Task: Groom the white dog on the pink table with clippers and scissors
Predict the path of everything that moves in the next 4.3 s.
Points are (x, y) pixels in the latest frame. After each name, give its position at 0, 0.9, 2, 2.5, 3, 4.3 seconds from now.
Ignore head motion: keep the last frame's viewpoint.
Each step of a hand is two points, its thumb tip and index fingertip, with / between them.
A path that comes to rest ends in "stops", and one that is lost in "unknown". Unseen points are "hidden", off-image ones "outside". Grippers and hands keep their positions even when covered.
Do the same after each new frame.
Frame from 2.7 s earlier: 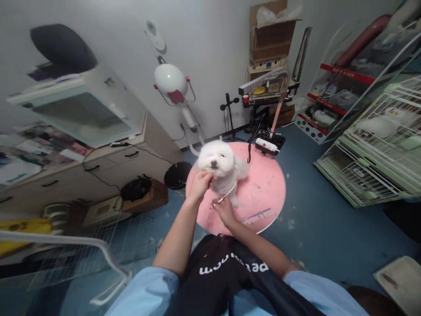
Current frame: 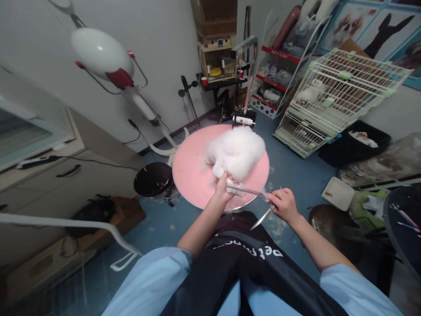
curved metal grooming scissors: (264, 216) (279, 210) (252, 211) (253, 190) (242, 194) (246, 189)
purple grooming comb: (245, 190) (258, 174) (251, 188) (243, 184) stops
right hand: (270, 199)/(264, 197) (276, 190)/(271, 189) (256, 190)/(252, 188) (248, 194)/(248, 200) (247, 204)/(240, 197) (263, 200)/(254, 197)

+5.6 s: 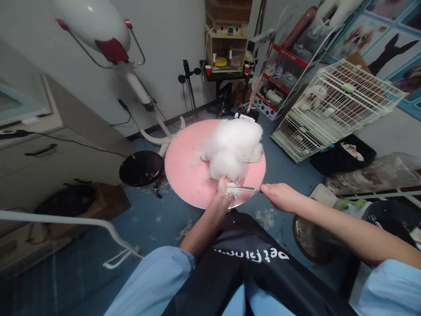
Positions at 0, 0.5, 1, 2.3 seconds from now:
fluffy white dog: (233, 147) (232, 148) (231, 146) (221, 146)
curved metal grooming scissors: (249, 189) (246, 190) (239, 198) (242, 214)
right hand: (271, 198)/(264, 195) (267, 203)/(258, 200) (249, 205)/(243, 203) (241, 225)/(239, 216)

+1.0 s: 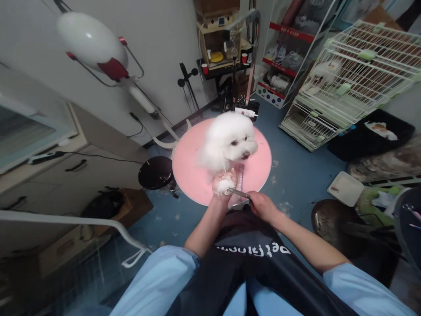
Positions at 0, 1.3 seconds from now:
curved metal grooming scissors: (242, 195) (247, 211)
left hand: (225, 171)/(219, 179) (233, 173)/(234, 176)
right hand: (253, 202)/(246, 199) (246, 222)/(244, 212)

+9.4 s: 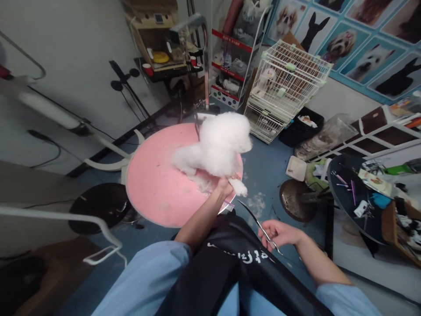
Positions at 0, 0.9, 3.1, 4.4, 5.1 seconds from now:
fluffy white dog: (216, 149) (221, 148) (224, 145) (225, 146) (229, 152)
curved metal grooming scissors: (258, 223) (253, 216) (255, 195) (239, 208) (261, 192)
purple grooming comb: (228, 205) (228, 205) hidden (227, 197) (258, 189)
left hand: (232, 171)/(228, 175) (227, 162)/(229, 171) (231, 161)/(236, 168) (213, 176)/(214, 180) (204, 179)/(209, 181)
right hand: (273, 249)/(260, 238) (265, 236)/(253, 228) (256, 199)/(251, 194) (243, 202)/(244, 204) (264, 197)/(263, 200)

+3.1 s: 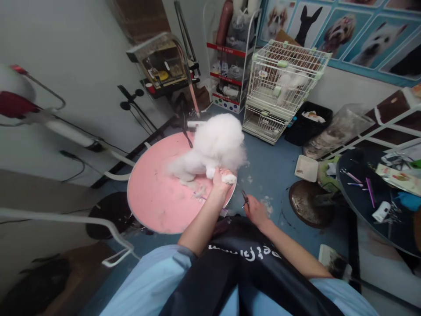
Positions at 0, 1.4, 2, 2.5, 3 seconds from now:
fluffy white dog: (212, 150) (214, 151) (219, 156) (206, 166) (192, 177)
curved metal grooming scissors: (246, 200) (234, 213) (259, 196) (263, 176) (249, 153)
purple grooming comb: hidden (217, 203) (254, 193) (258, 170) (240, 151)
left hand: (217, 165)/(219, 173) (203, 182)/(204, 185) (195, 185)/(199, 187) unknown
right hand: (246, 204)/(242, 199) (238, 207)/(239, 209) (261, 201)/(262, 204) (263, 179)/(266, 184) (258, 155)/(257, 158)

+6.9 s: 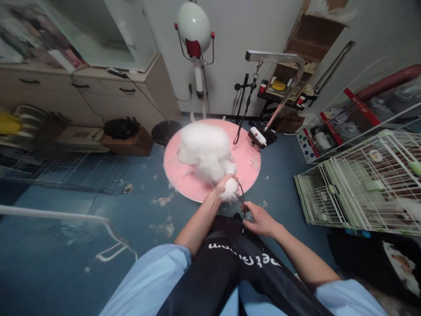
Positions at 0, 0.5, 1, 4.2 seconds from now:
curved metal grooming scissors: (243, 199) (243, 205) (246, 201) (230, 200)
right hand: (247, 220)/(242, 212) (250, 221)/(245, 212) (255, 219)/(249, 210) (236, 201)/(238, 201)

